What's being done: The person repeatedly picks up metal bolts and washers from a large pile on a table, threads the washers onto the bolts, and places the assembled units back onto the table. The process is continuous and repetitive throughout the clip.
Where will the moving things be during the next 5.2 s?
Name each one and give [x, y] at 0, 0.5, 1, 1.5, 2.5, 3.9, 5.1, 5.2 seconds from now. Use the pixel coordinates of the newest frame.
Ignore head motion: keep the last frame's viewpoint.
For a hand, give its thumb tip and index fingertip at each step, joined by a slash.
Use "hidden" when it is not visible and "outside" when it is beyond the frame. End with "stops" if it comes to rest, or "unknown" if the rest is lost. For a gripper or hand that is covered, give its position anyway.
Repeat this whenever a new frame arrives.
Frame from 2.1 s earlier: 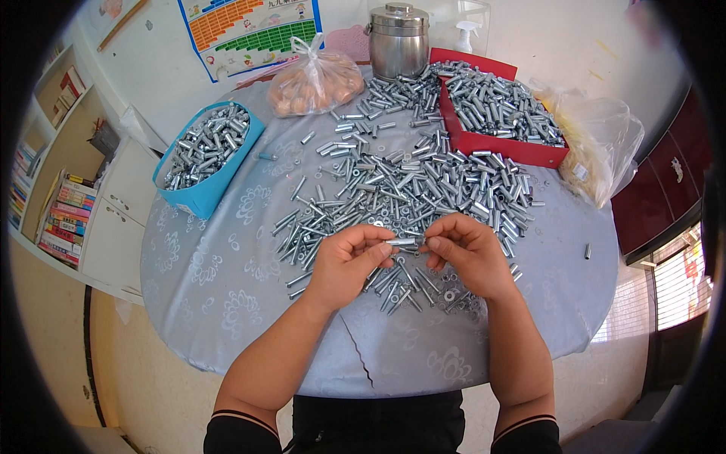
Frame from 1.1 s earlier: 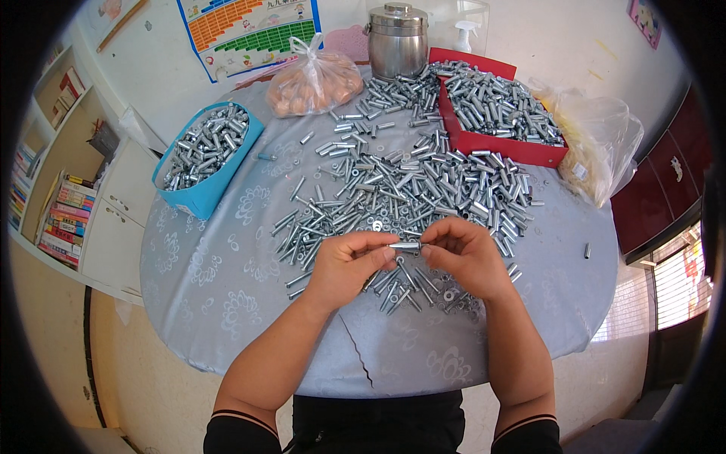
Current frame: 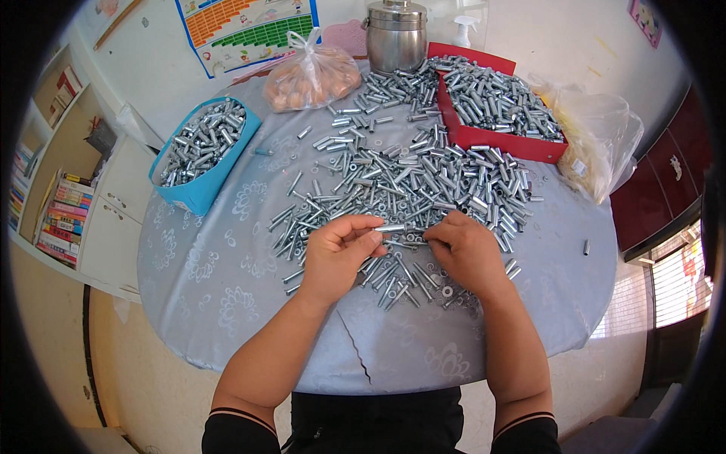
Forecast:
silver sleeve anchor bolt: [390, 228] [391, 229] [392, 230] [377, 217] [391, 227] [397, 232] stops
left hand: [375, 234]/[381, 222] [377, 236]/[382, 224] [378, 236]/[383, 223] [364, 226]/[368, 213] [376, 234]/[380, 221] [380, 240]/[386, 227] stops
right hand: [439, 244]/[432, 239] [435, 240]/[431, 235] [437, 228]/[437, 224] [433, 231]/[433, 227] [424, 229]/[423, 226] [422, 233]/[423, 229] [437, 216]/[427, 236] [435, 215]/[424, 225]

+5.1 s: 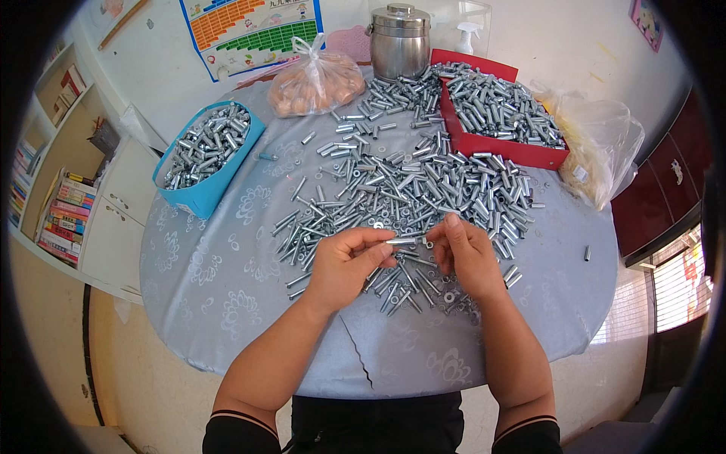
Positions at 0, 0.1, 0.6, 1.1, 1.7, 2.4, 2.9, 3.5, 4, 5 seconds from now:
silver sleeve anchor bolt: [402, 241] [401, 239] [402, 241] [401, 240] [402, 241] [419, 257] hidden hidden hidden hidden
silver threaded bolt: hidden hidden hidden hidden hidden hidden hidden hidden [371, 252] [392, 235]
right hand: [440, 222]/[430, 242] [438, 222]/[427, 231] [426, 234]/[423, 239] [429, 238]/[427, 245] [421, 242]/[421, 245] [434, 249]/[432, 249] [481, 201]/[472, 189] [507, 196]/[500, 193] [469, 212]/[471, 201] [436, 238]/[433, 224]

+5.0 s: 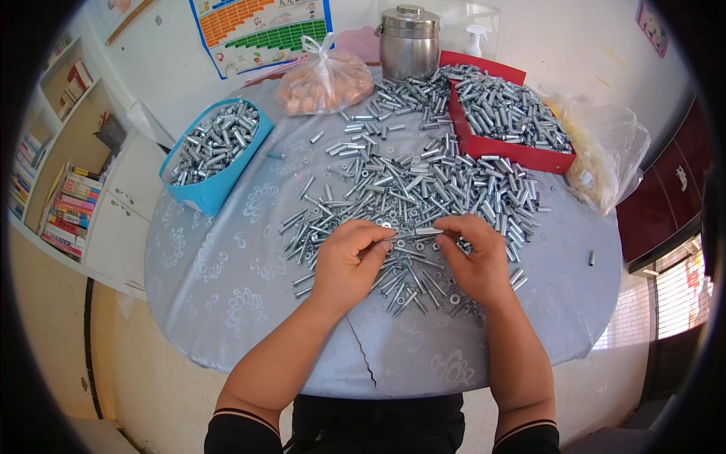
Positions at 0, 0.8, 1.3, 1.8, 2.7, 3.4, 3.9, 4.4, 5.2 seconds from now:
silver anchor sleeve: [429, 230] [409, 240] [390, 229] [390, 228] [396, 232] [408, 241] [410, 242] [405, 238] hidden
right hand: [443, 240]/[442, 225] [427, 251]/[427, 238] [446, 241]/[444, 233] [455, 258]/[452, 255] [448, 277]/[448, 273] [431, 249]/[433, 241] [440, 250]/[439, 238] [458, 275]/[455, 270] [449, 279]/[451, 273]

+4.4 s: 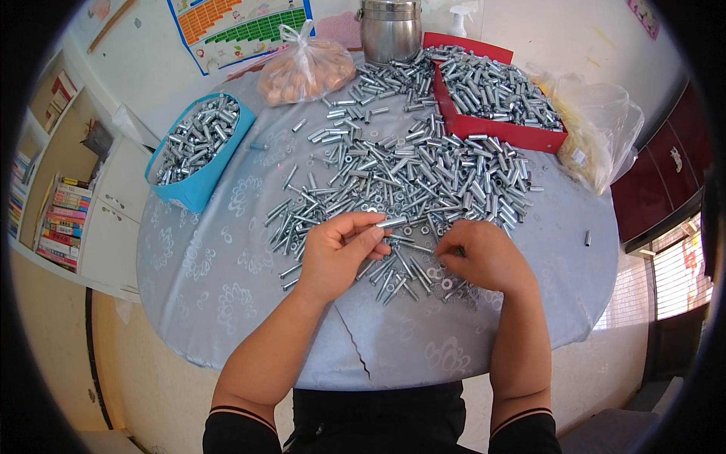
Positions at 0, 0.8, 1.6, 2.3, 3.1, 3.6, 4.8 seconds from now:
right hand: [449, 259]/[445, 254] [440, 264]/[442, 257] [428, 228]/[426, 229] [424, 232]/[422, 228] [454, 261]/[448, 251] [445, 253]/[444, 243] [421, 228]/[422, 233]

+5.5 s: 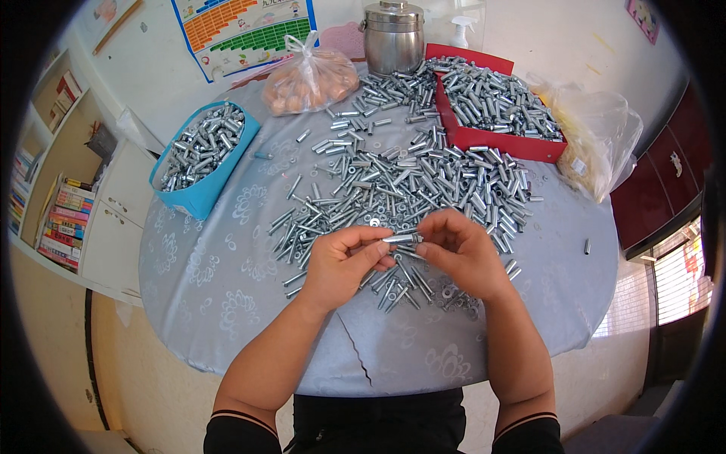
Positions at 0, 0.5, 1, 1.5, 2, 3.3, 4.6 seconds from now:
left hand: [381, 246]/[389, 232] [383, 245]/[389, 231] [383, 246]/[389, 233] [384, 249]/[390, 233] [356, 221]/[359, 208] [398, 268]/[399, 260] [357, 224]/[360, 211]
right hand: [425, 229]/[422, 237] [423, 249]/[424, 238] [420, 242]/[421, 240] [421, 250]/[419, 240] [436, 238]/[425, 232] [485, 199]/[486, 198] [436, 233]/[433, 219]

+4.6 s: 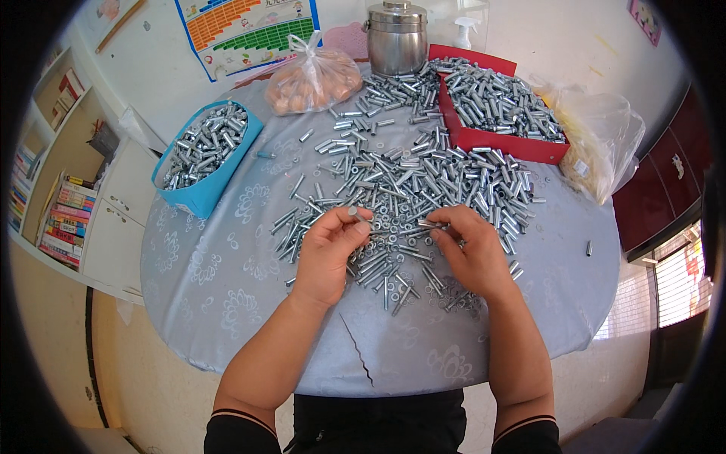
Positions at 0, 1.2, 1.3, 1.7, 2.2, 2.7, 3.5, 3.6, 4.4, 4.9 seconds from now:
silver anchor sleeve: [431, 225] [417, 233] [418, 231] [415, 228] [405, 237] [389, 234] [378, 228] stops
silver threaded bolt: [357, 216] [391, 232] [393, 231] [390, 230] [389, 235] hidden hidden hidden hidden hidden
left hand: [360, 224]/[363, 211] [380, 238]/[387, 223] [380, 239]/[388, 223] [377, 237]/[387, 222] [392, 248]/[398, 226] [383, 244]/[384, 230] [372, 236]/[374, 222] stops
right hand: [439, 234]/[436, 219] [427, 244]/[430, 230] [428, 243]/[433, 228] [432, 238]/[430, 222] [425, 247]/[423, 233] [477, 201]/[473, 198] [460, 227]/[460, 220] [458, 232]/[456, 225] [448, 245]/[442, 239] [470, 275]/[464, 272]

